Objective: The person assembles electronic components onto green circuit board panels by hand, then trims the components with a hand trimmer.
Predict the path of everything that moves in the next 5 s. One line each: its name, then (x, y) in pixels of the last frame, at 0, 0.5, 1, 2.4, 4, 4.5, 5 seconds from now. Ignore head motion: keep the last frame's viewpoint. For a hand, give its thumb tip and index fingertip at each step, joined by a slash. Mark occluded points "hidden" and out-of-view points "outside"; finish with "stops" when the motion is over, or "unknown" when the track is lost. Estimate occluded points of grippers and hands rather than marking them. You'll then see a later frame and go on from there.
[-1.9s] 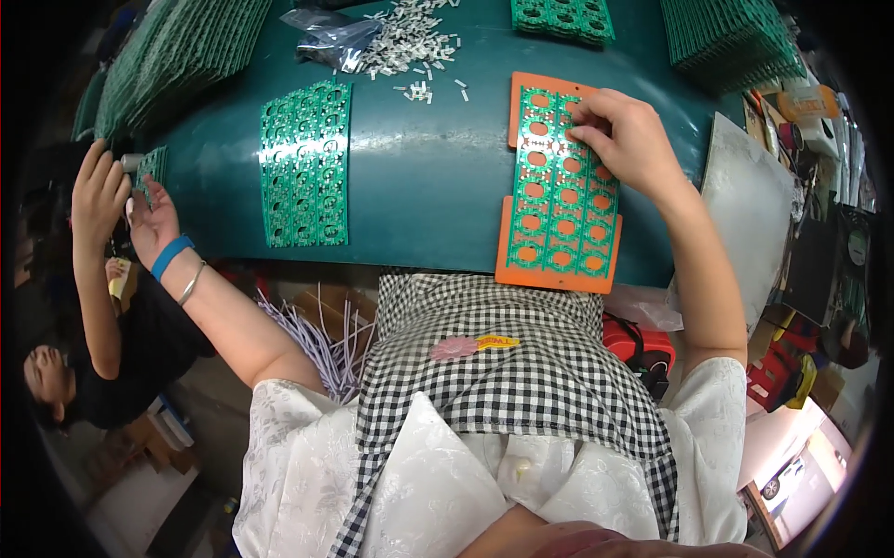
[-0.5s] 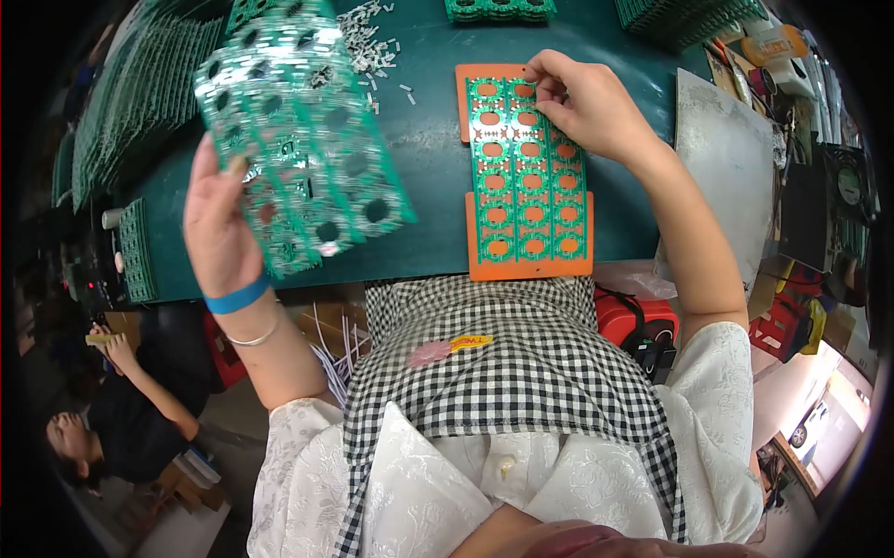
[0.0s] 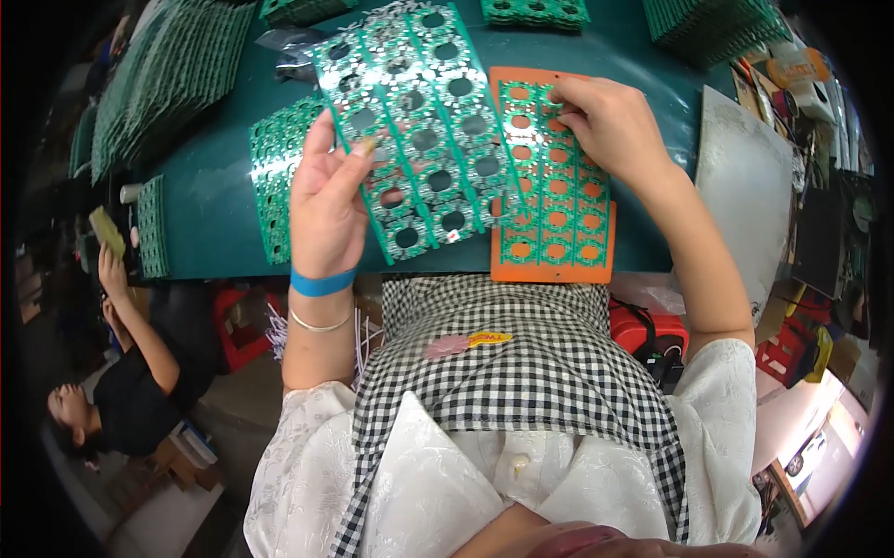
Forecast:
green circuit board panel with round holes: (415, 128) (460, 128) (484, 138) (487, 143) (496, 144) (533, 109) (515, 161)
left hand: (365, 143)/(358, 103) (403, 129)/(393, 83) (421, 124)/(411, 77) (411, 127)/(416, 79) (426, 239)/(476, 237) (498, 214)/(531, 192) (371, 114)/(389, 64)
right hand: (567, 111)/(561, 96) (578, 166)/(568, 154) (581, 203)/(578, 163) (595, 219)/(587, 162) (613, 202)/(596, 154) (673, 141)/(621, 101) (662, 157)/(644, 137)

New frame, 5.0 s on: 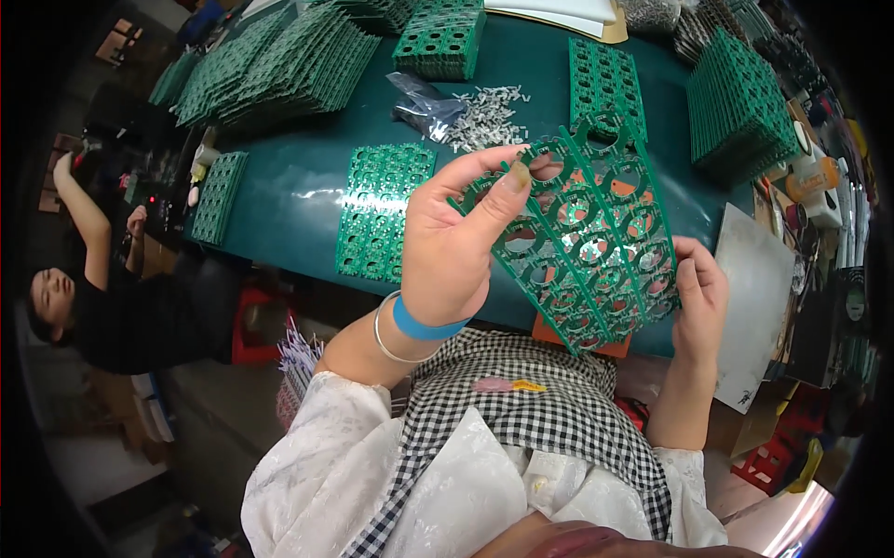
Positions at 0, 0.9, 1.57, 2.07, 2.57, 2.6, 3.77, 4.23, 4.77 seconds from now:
green circuit board panel with round holes: (587, 237) (598, 275) (600, 282) (598, 283) (596, 285) (596, 284) (596, 290) (599, 289) (604, 292)
left hand: (528, 176)/(536, 148) (521, 174)/(549, 167) (516, 180)/(550, 173) (508, 188)/(540, 178) (511, 192)/(544, 189) (511, 192)/(544, 189) (508, 197)/(546, 190) (517, 198)/(559, 190) (515, 202)/(552, 195)
right hand: (683, 254)/(673, 240) (700, 279)/(686, 289) (709, 274)/(693, 290) (715, 290)/(697, 309) (713, 300)/(699, 315) (713, 299)/(699, 315) (718, 303)/(699, 318) (718, 289)/(700, 312) (723, 292)/(701, 310)

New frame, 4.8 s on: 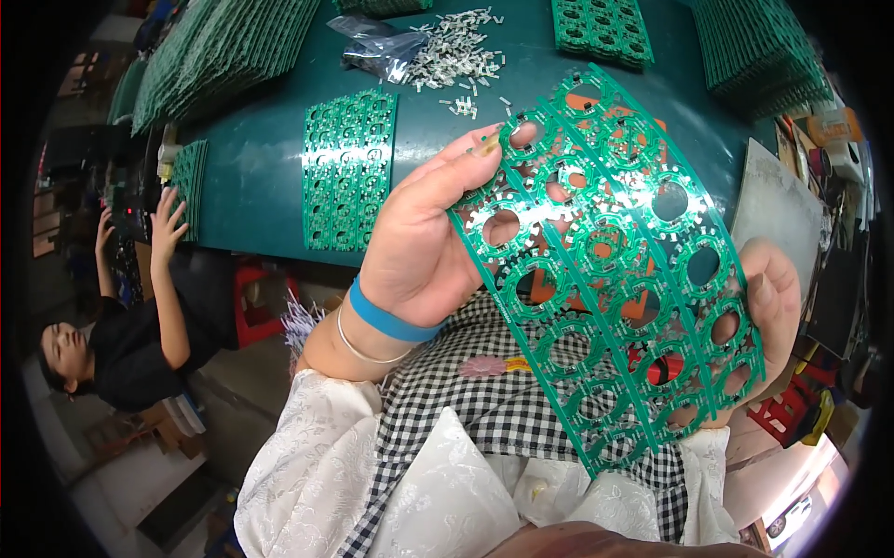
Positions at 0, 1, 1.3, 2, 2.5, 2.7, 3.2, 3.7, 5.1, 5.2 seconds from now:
green circuit board panel with round holes: (612, 262) (602, 261) (594, 267) (580, 281) (555, 231) (584, 237) (644, 262) (649, 291) (639, 303) (639, 302)
blade knife with tape-wrapped handle: hidden hidden hidden hidden (808, 278) (820, 209) (801, 144) (711, 244) (681, 257) (680, 254)
left hand: (481, 148)/(533, 132) (475, 150)/(519, 133) (481, 164)/(513, 142) (438, 175)/(480, 132) (477, 139)/(507, 106) (512, 142)/(537, 112) (541, 173)/(553, 134) (604, 221)/(612, 162) (603, 228)/(610, 168) (602, 228)/(610, 168)
right hand: (764, 266)/(735, 284) (754, 323)/(726, 316) (750, 325)/(722, 321) (685, 292)/(671, 289) (811, 287)/(814, 285) (820, 217)/(822, 214) (815, 158)/(822, 159) (742, 300)/(740, 228) (709, 307)/(702, 238) (709, 305)/(705, 236)

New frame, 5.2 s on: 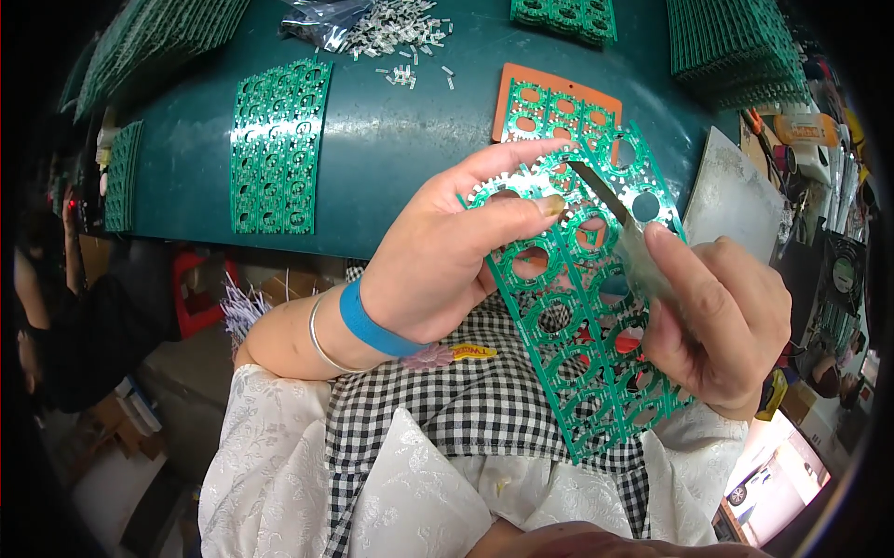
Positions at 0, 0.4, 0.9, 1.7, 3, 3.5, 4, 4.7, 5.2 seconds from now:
green circuit board panel with round holes: (587, 290) (586, 290) (588, 299) (589, 294) (587, 292) (592, 305) (612, 301) (346, 125) (296, 136)
blade knife with tape-wrapped handle: (636, 241) (632, 240) (633, 247) (640, 249) (632, 246) (657, 245) (695, 81) (653, 76) (611, 129)
left hand: (547, 210)/(559, 145) (547, 206)/(562, 145) (553, 216)/(570, 155) (560, 213)/(571, 149) (556, 213)/(567, 149) (560, 219)/(574, 160) (569, 218)/(583, 150) (563, 203)/(576, 106) (523, 332)/outside
right hand: (665, 296)/(665, 224) (666, 286)/(655, 227) (670, 295)/(659, 231) (669, 304)/(668, 238) (665, 296)/(651, 241) (700, 302)/(695, 222) (729, 133)/(690, 89) (603, 121)/(617, 76) (548, 185)/(567, 115)

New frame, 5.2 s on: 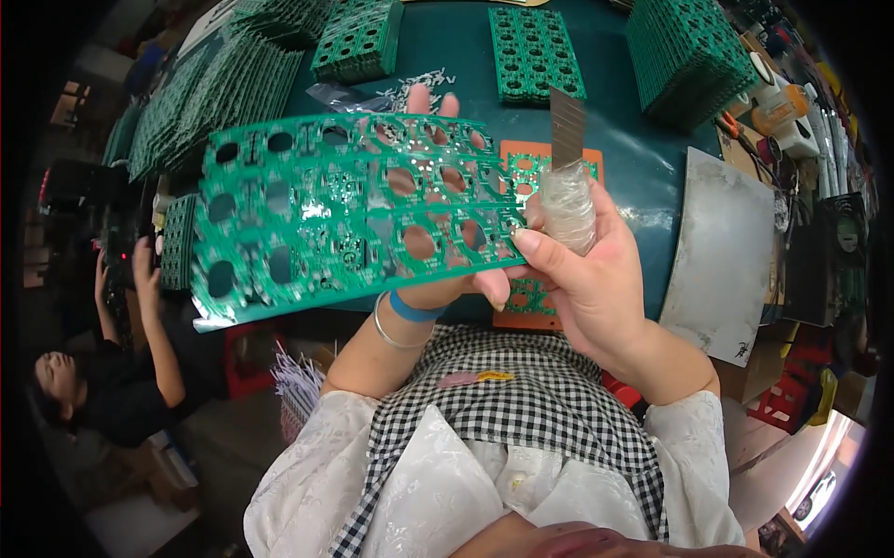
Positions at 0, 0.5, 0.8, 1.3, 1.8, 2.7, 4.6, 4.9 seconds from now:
green circuit board panel with round holes: (356, 212) (384, 179) (389, 177) (387, 177) (386, 182) (373, 185) hidden (373, 188)
blade knife with tape-wrapped handle: (567, 179) (588, 270) (579, 280) (570, 268) (577, 263) (577, 290) (592, 289) (589, 286)
left hand: (505, 318)/(440, 99) (279, 210)/(408, 103) (272, 219)/(455, 108) (270, 223)/(475, 121) (273, 228)/(474, 124) (271, 265)/(477, 121) unknown
right hand: (525, 230)/(538, 176) (598, 314)/(616, 256) (584, 326)/(606, 260) (581, 310)/(600, 243) (593, 302)/(609, 234) (587, 334)/(604, 270) (615, 321)/(624, 262) (606, 319)/(615, 264)

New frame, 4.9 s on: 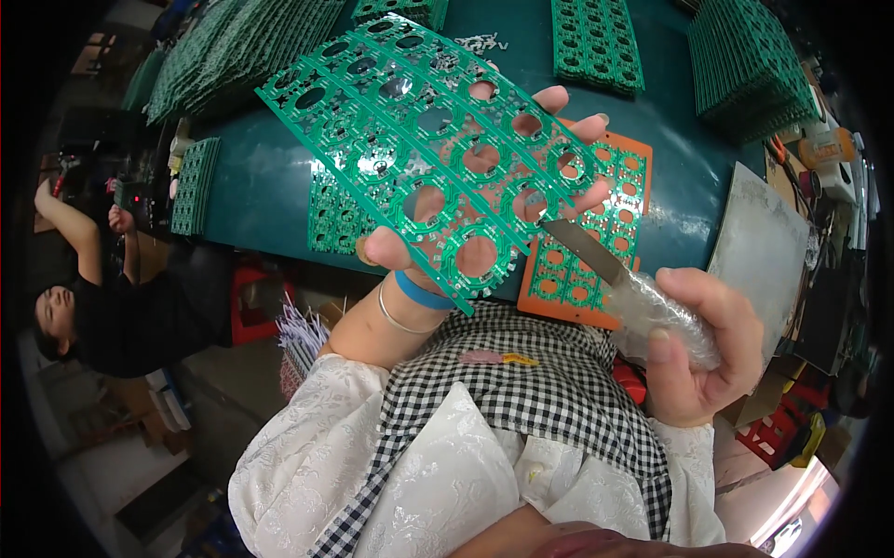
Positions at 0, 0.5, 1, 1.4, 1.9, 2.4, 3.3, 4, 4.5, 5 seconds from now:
green circuit board panel with round holes: (422, 144) (429, 144) (432, 151) (460, 152) (472, 138) (466, 144) (539, 68) (501, 147) (492, 148) (476, 150)
blade knife with tape-wrapped handle: (636, 290) (617, 288) (635, 283) (672, 299) (671, 293) (650, 289) (700, 197) (727, 185) (690, 254) (682, 269)
left hand: (327, 254)/(497, 60) (332, 228)/(502, 66) (349, 253)/(511, 74) (341, 254)/(538, 79) (329, 200)/(554, 84) (322, 211)/(548, 84) (527, 172)/(549, 109) (566, 226)/(553, 151) (543, 208)/(532, 144) (552, 220)/(534, 142)
right hand: (647, 329)/(665, 272) (615, 325)/(647, 277) (653, 307)/(664, 265) (708, 327)/(710, 267) (697, 332)/(708, 267) (672, 324)/(687, 266) (624, 206)/(692, 167) (680, 206)/(698, 168) (670, 281)/(702, 236) (667, 293)/(696, 252)

